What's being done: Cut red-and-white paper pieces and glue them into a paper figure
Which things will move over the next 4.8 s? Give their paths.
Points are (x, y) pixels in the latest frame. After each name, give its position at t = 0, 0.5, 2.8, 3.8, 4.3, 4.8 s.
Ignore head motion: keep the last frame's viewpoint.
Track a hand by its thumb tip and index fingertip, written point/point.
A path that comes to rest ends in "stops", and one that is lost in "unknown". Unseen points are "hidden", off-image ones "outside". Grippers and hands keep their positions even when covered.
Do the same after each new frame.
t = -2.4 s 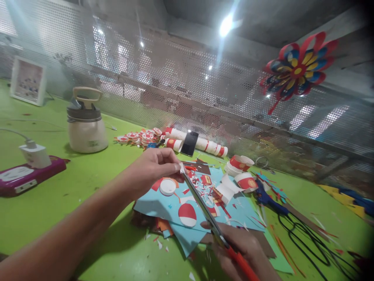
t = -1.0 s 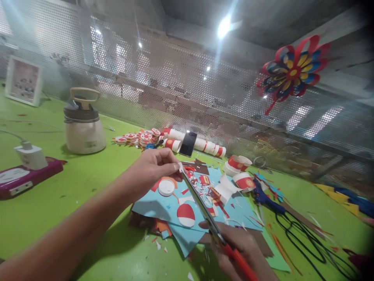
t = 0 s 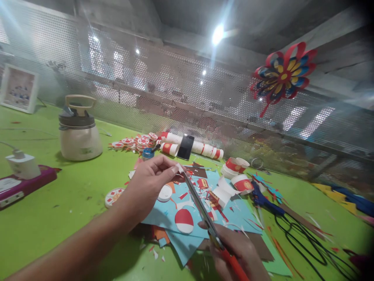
red-handled scissors: (211, 230) (212, 231) (213, 233) (215, 238) stops
right hand: (212, 240)/(198, 227) (214, 241)/(199, 226) (214, 249)/(199, 236) (216, 256)/(198, 245) (220, 258)/(199, 249) (221, 259)/(199, 249)

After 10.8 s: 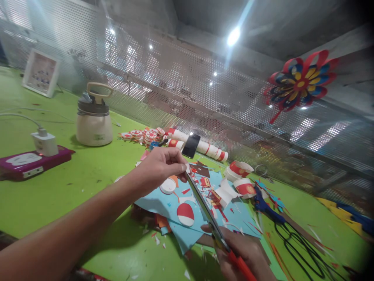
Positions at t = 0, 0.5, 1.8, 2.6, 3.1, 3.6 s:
red-handled scissors: hidden (210, 233) (216, 220) (220, 225) stops
small red-and-white paper piece: (188, 168) (186, 165) (165, 174) (167, 183) (165, 180) hidden
left hand: (190, 169)/(187, 171) (188, 164)/(185, 166) (173, 168)/(173, 164) (167, 182)/(164, 181) (171, 173)/(169, 170) (177, 172)/(177, 167)

